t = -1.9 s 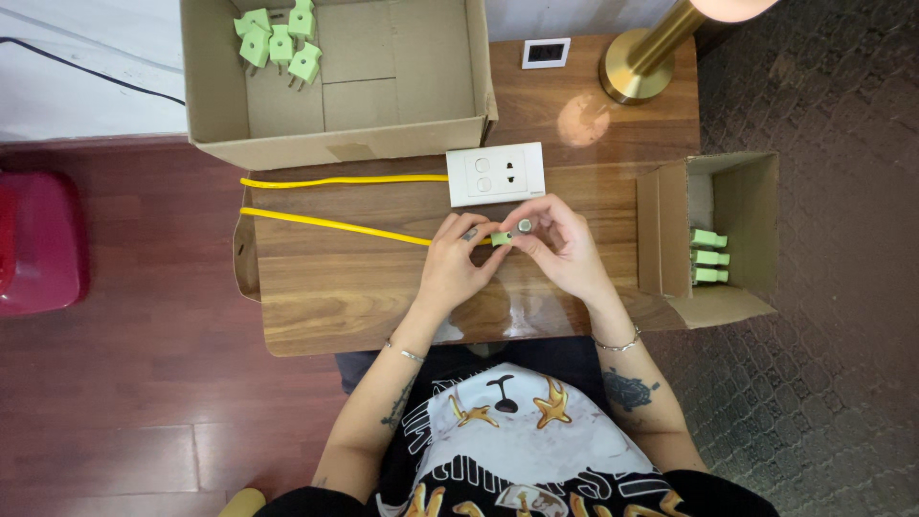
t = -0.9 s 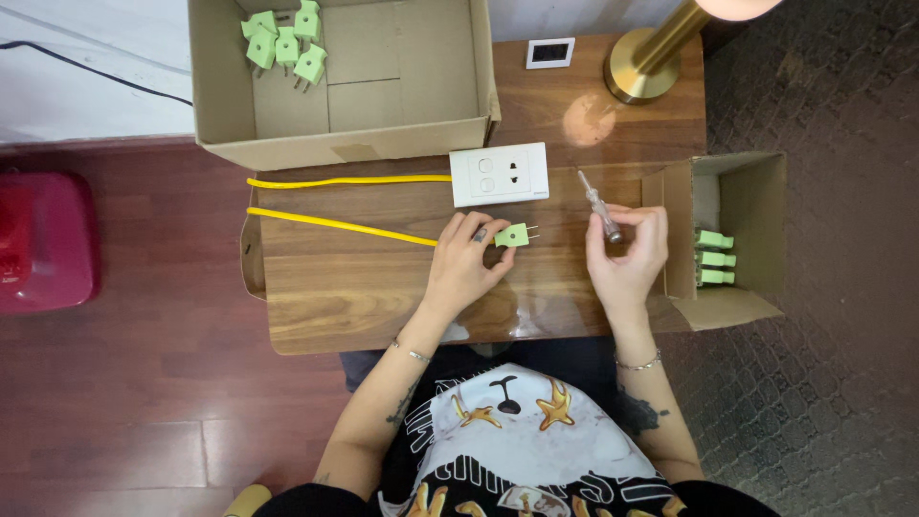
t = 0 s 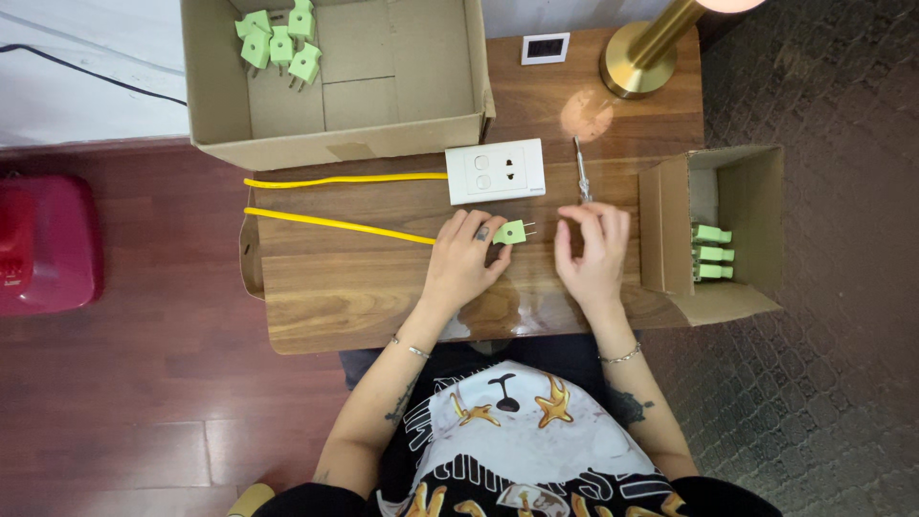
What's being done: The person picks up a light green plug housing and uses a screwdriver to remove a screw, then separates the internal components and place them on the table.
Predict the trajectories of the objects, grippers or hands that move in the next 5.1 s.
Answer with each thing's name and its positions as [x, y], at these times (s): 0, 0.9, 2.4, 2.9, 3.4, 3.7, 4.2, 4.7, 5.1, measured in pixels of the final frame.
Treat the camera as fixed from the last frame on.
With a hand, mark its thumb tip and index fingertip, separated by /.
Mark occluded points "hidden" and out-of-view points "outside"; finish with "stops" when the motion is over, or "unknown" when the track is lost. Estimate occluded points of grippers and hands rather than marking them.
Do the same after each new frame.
light green plug housing base: [510, 234] [508, 251] stops
light green plug housing cover: [510, 231] [508, 249] [518, 236] [528, 219] [524, 222] [522, 220] [528, 216] stops
small metal plug prong: [530, 223] hidden hidden [526, 243] stops
small metal plug prong: [530, 233] hidden hidden [526, 252] stops
left hand: [506, 246]/[504, 224] [503, 263]/[505, 239] [480, 257]/[485, 252] stops
right hand: [563, 223]/[561, 214] [511, 260]/[512, 237] [523, 249]/[522, 223] [542, 225]/[530, 209] [538, 228]/[525, 218] [536, 229]/[525, 219] [543, 225]/[533, 216] [539, 232]/[530, 232] [530, 242]/[527, 242]

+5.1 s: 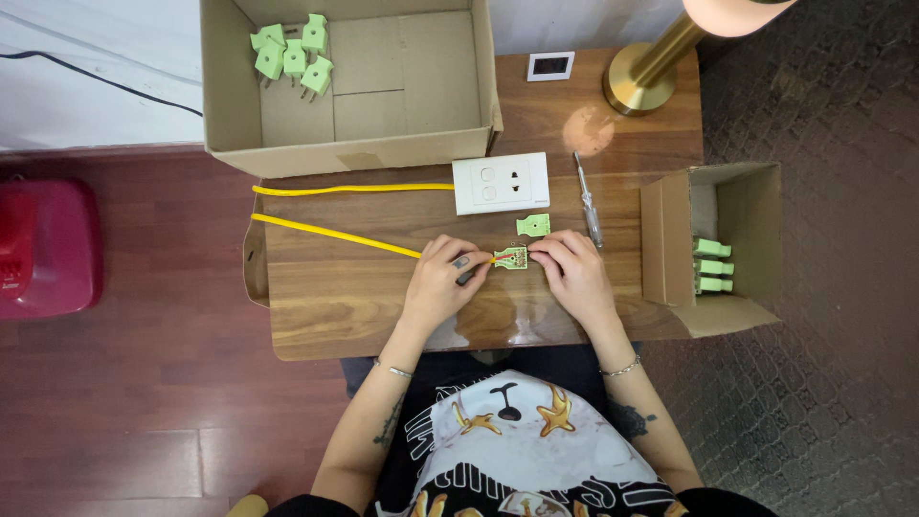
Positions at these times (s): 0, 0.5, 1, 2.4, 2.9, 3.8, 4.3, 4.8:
left hand: [485, 265]/[489, 260] [484, 266]/[488, 261] [484, 265]/[490, 260] [484, 265]/[489, 260] [484, 266]/[491, 261] [464, 254]/[479, 248] [481, 239]/[495, 230] [486, 227]/[498, 221]

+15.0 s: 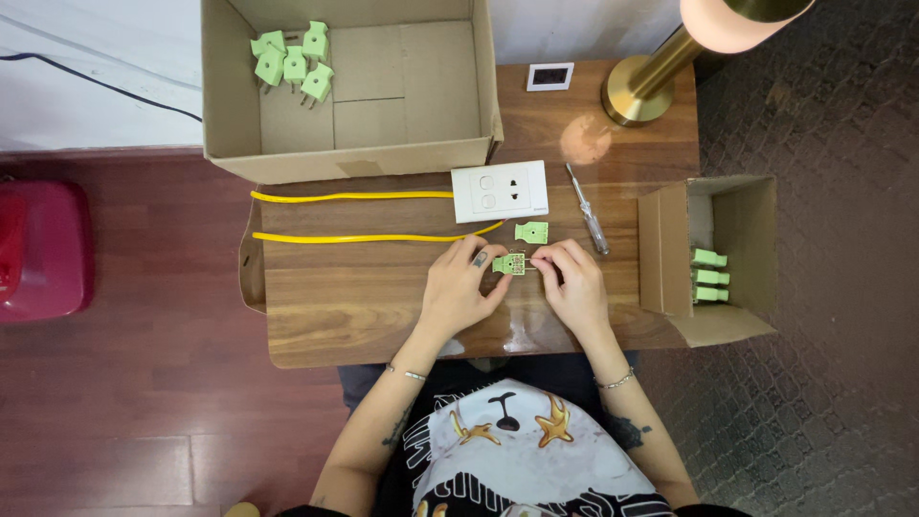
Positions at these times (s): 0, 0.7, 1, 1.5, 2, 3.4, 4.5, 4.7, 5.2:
light green plug housing cover: [531, 233] [531, 233] [533, 237] [539, 237] [541, 236] [509, 266] stops
right hand: [533, 258]/[533, 261] [537, 246]/[535, 231] [541, 248]/[540, 230] [549, 243]/[543, 223] [542, 250]/[550, 227] [515, 276]/[514, 256] stops

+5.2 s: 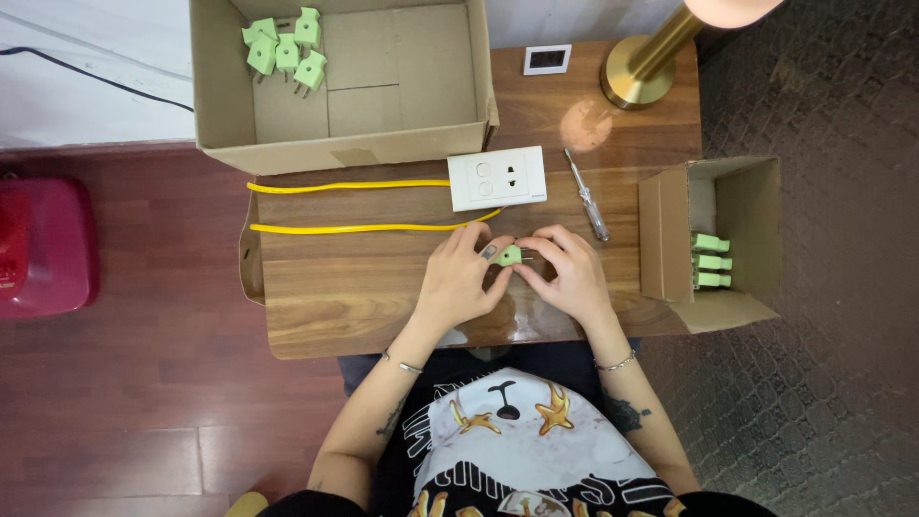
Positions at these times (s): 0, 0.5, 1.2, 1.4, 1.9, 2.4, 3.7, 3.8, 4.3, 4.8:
light green plug housing base: [508, 257] [504, 255] [503, 254] [503, 255] [503, 255] [512, 254] [514, 260] [511, 259] [499, 234] [499, 232]
light green plug housing cover: [508, 254] [503, 252] [503, 253] [503, 253] [503, 252] [512, 251] [514, 257] [511, 256] [500, 232] [499, 231]
small metal plug prong: [527, 258] [525, 258] [526, 259] [525, 259] [525, 258] [525, 257] hidden hidden [517, 219] [516, 216]
left hand: [508, 273]/[509, 244] [487, 262]/[486, 247] [478, 256]/[477, 251] [477, 255]/[476, 251] [477, 255]/[473, 248] [503, 261]/[498, 255] [496, 265]/[507, 255] [498, 266]/[505, 254] [501, 247]/[496, 234] [498, 246]/[494, 230]
right hand: [517, 264]/[518, 244] [516, 263]/[517, 244] [515, 264]/[517, 243] [516, 264]/[517, 244] [515, 263]/[517, 244] [516, 263]/[517, 243] [511, 270]/[517, 247] [511, 266]/[517, 243] [524, 240]/[524, 234] [523, 236]/[523, 238]

